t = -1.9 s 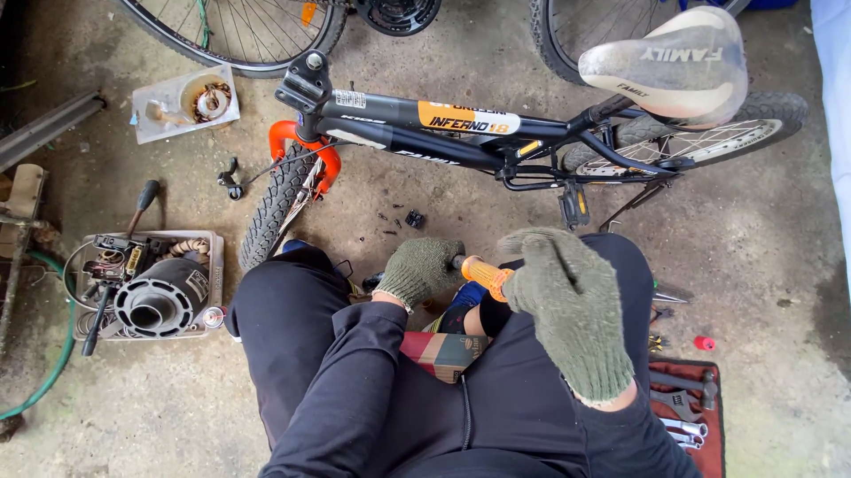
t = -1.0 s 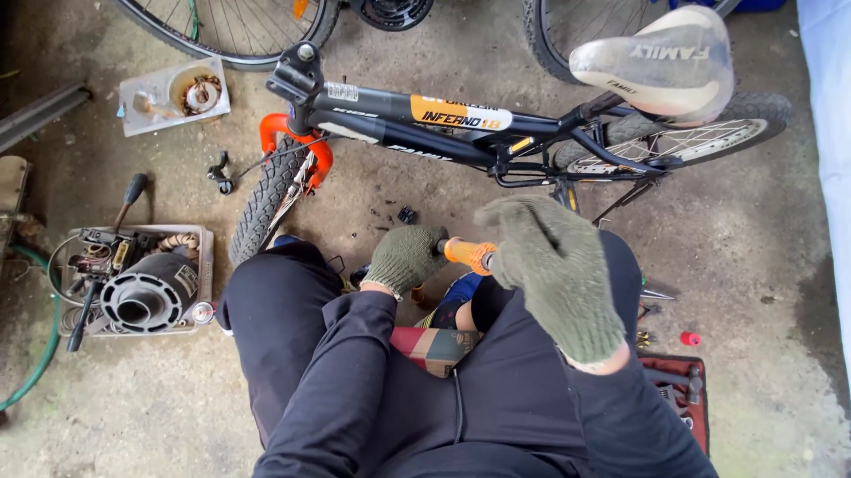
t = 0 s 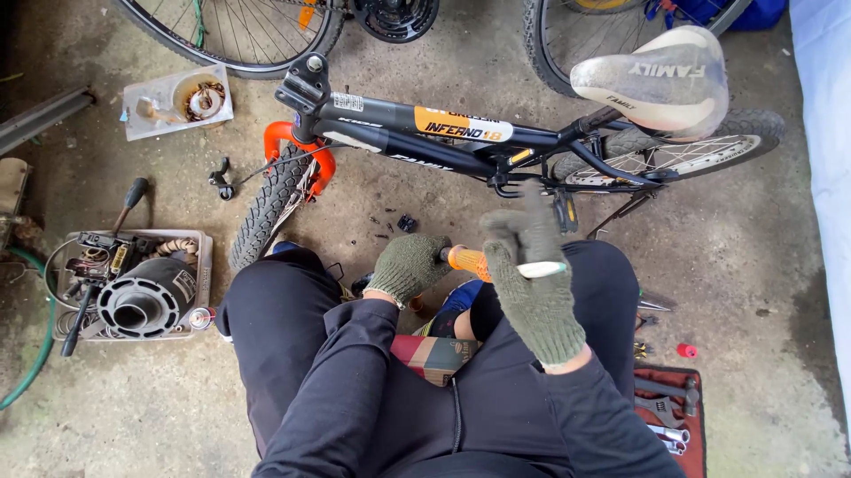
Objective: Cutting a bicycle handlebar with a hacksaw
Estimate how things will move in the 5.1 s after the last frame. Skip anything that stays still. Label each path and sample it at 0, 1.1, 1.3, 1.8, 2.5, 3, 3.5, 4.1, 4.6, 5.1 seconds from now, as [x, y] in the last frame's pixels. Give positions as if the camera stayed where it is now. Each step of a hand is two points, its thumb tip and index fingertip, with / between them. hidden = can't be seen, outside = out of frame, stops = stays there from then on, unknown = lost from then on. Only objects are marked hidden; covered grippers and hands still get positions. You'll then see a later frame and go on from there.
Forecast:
black handlebar with orange grips: [461, 259] [461, 242] [468, 247] [467, 243] [464, 248] [463, 242] [462, 242] [461, 246] stops
white and teal toothbrush: [535, 270] [586, 270] [549, 258] [566, 255] [537, 259] [557, 266] [519, 302] [555, 317] [554, 281] [556, 316]
left hand: [450, 259]/[439, 255] [453, 247]/[434, 253] [454, 251]/[441, 251] [472, 258]/[462, 244] [476, 262]/[461, 250] [471, 270]/[461, 238] [472, 259]/[457, 244] [468, 267]/[456, 248] stops
right hand: [490, 246]/[514, 204] [667, 294]/[576, 225] [610, 268]/[520, 261] [633, 269]/[538, 259] [573, 245]/[521, 259] [600, 266]/[526, 267] [483, 282]/[478, 288] [510, 281]/[506, 311] [504, 281]/[503, 313] [503, 287]/[504, 317]

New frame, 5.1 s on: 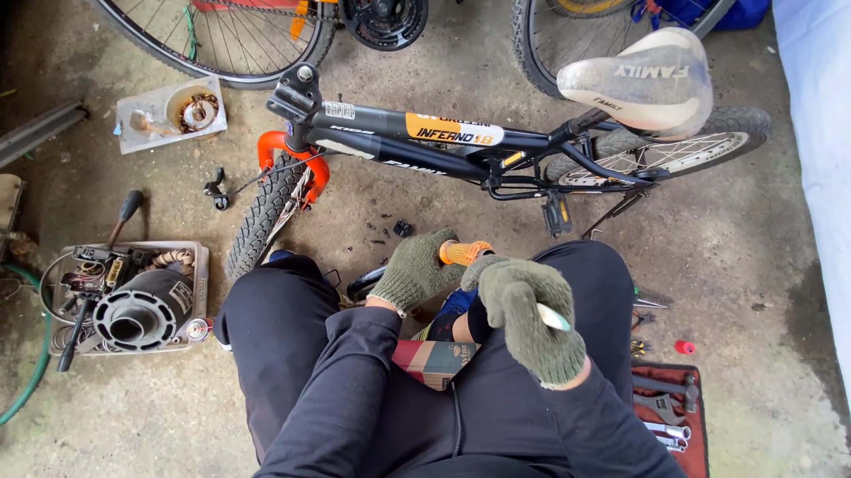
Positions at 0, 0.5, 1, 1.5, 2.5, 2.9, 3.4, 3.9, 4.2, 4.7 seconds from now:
black handlebar with orange grips: [455, 252] [454, 253] [451, 251] [448, 253] [452, 249] [455, 260] [457, 258] [454, 254] [455, 267] [458, 270]
white and teal toothbrush: [549, 316] [553, 301] [538, 290] [538, 275] [577, 275] [503, 275] [501, 274] [482, 262] stops
right hand: [497, 289]/[499, 318] [506, 284]/[500, 317] [497, 261]/[491, 298] [515, 251]/[482, 252] [542, 243]/[508, 234] [511, 244]/[505, 214] [540, 241]/[515, 257] [509, 266]/[484, 275] [496, 283]/[473, 290] [474, 281]/[459, 293]

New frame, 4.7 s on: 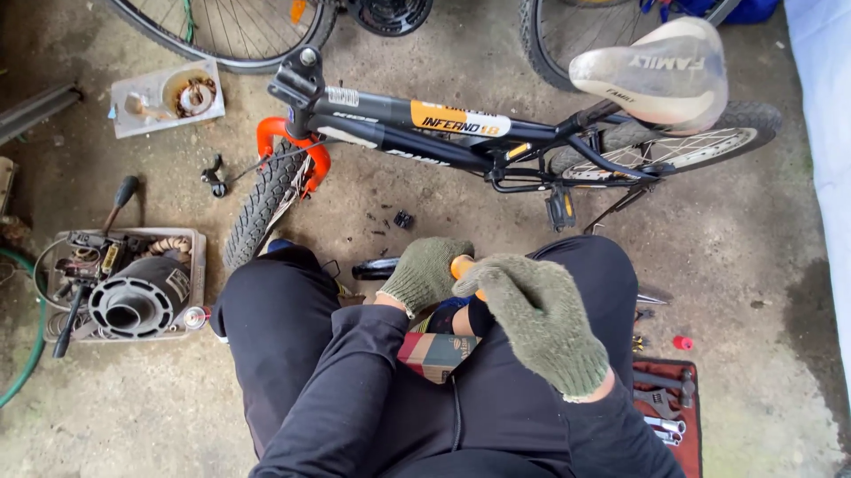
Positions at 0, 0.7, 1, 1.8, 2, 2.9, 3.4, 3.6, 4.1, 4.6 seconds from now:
black handlebar with orange grips: [460, 267] [449, 250] [455, 258] [453, 268] [457, 262] [460, 269] stops
white and teal toothbrush: [490, 263] [491, 266] [491, 269] [489, 278] [489, 281] [492, 288] hidden hidden hidden hidden
left hand: [468, 270]/[462, 254] [468, 276]/[460, 262] [466, 272]/[455, 259] [463, 280]/[462, 254] [462, 275]/[463, 250] [471, 274]/[460, 263] [467, 274]/[466, 249] [470, 278]/[469, 250] [469, 279]/[463, 261] [471, 287]/[472, 253]
right hand: [479, 280]/[464, 291] [514, 274]/[489, 281] [502, 278]/[476, 287] [486, 278]/[458, 274] [497, 281]/[467, 277] [584, 289]/[527, 274] [525, 278]/[485, 261] [517, 272]/[480, 256] [548, 300]/[529, 292] [526, 286]/[506, 277]

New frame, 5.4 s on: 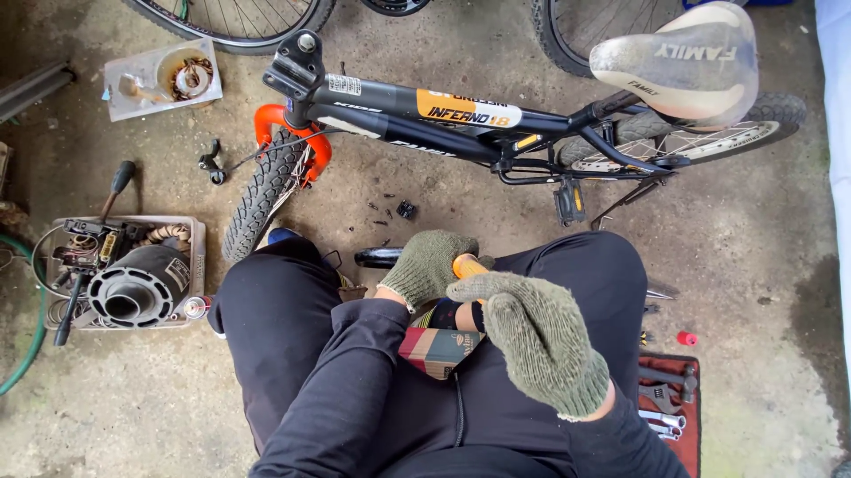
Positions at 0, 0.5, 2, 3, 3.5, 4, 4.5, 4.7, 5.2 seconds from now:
black handlebar with orange grips: [465, 267] [461, 255] [465, 261] [467, 252] [459, 246] [454, 239] [457, 248] [452, 241] [442, 225]
white and teal toothbrush: hidden hidden [566, 335] [589, 292] [589, 306] [506, 256] [545, 285] [509, 275] [591, 303]
left hand: [475, 269]/[468, 255] [473, 263]/[474, 236] [472, 269]/[465, 253] [478, 241]/[468, 237] [473, 252]/[456, 243] [467, 247]/[449, 240] [477, 248]/[460, 237] [468, 243]/[456, 236] [403, 196]/[398, 204]
right hand: [491, 302]/[468, 289] [460, 257]/[445, 231] [531, 298]/[495, 289] [581, 247]/[539, 241] [572, 249]/[532, 245] [609, 231]/[558, 218] [521, 252]/[492, 252] [608, 277]/[566, 315] [735, 275]/[627, 235]

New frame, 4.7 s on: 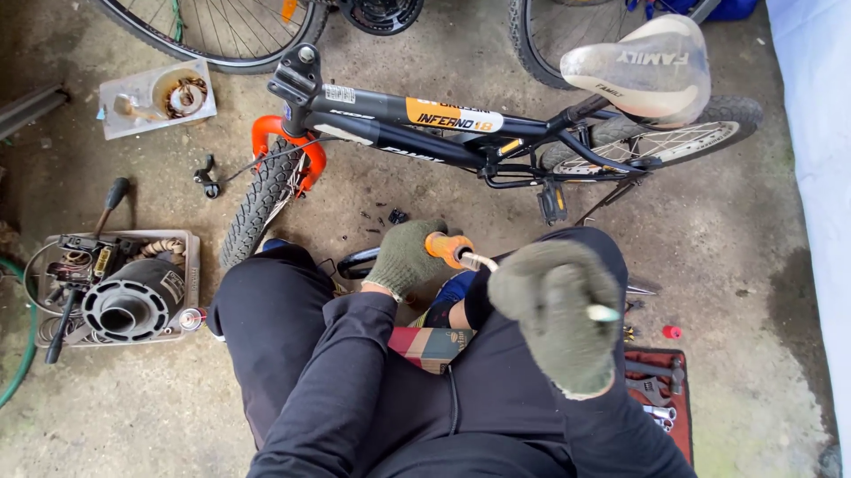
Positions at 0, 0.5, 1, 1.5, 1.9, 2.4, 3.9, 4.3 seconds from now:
black handlebar with orange grips: [441, 247] [431, 231] [427, 237] [454, 260] [450, 266] [481, 247] [523, 258] [506, 259]
white and teal toothbrush: [489, 264] [567, 293] [556, 229] [482, 246] [510, 276] [557, 250] [441, 277] [419, 285]
left hand: [456, 248]/[445, 243] [394, 205]/[390, 212] [250, 217]/[306, 228] [353, 211]/[378, 214] [347, 212]/[320, 182] [309, 222]/[309, 192] [352, 197]/[362, 219] [339, 209]/[310, 188]
right hand: [571, 259]/[541, 299] [686, 260]/[596, 231] [633, 230]/[588, 211] [490, 259]/[490, 234] [483, 252]/[498, 237] [543, 243]/[547, 223] [445, 329]/[448, 284] [427, 329]/[422, 289]

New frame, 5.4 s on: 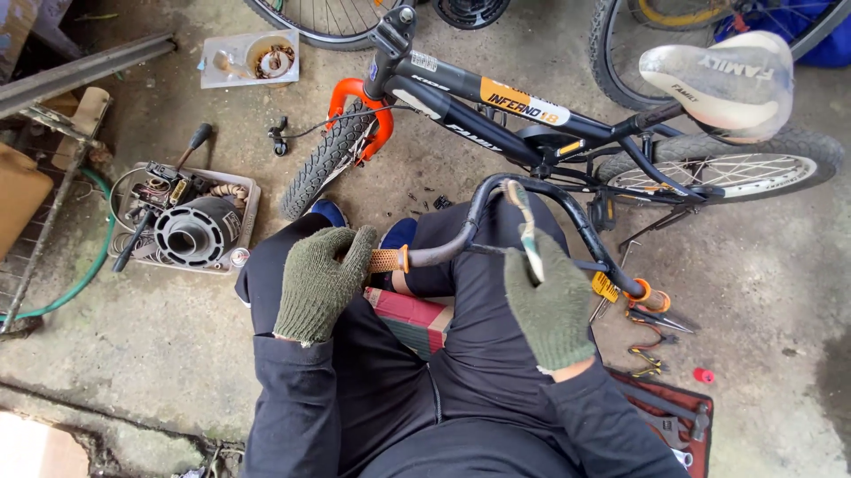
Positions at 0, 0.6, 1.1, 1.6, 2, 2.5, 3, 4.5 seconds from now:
black handlebar with orange grips: [495, 250] [521, 256] [530, 267] [538, 264] [546, 265] [565, 289] [576, 292] [568, 263]
white and teal toothbrush: [528, 236] [587, 248] [623, 235] [626, 238] [632, 241] [666, 262] [705, 266] [677, 244]
left hand: [369, 235]/[363, 241] [370, 240]/[369, 246] [403, 299]/[381, 272] [409, 293]/[397, 260] [404, 288]/[397, 258] [425, 301]/[416, 272] [410, 302]/[406, 274] [425, 273]/[418, 243]
right hand: [506, 252]/[523, 231] [570, 259]/[590, 238] [606, 242]/[624, 237] [611, 239]/[625, 236] [618, 247]/[637, 242] [643, 278]/[659, 264] [679, 266]/[687, 270] [650, 258]/[672, 252]

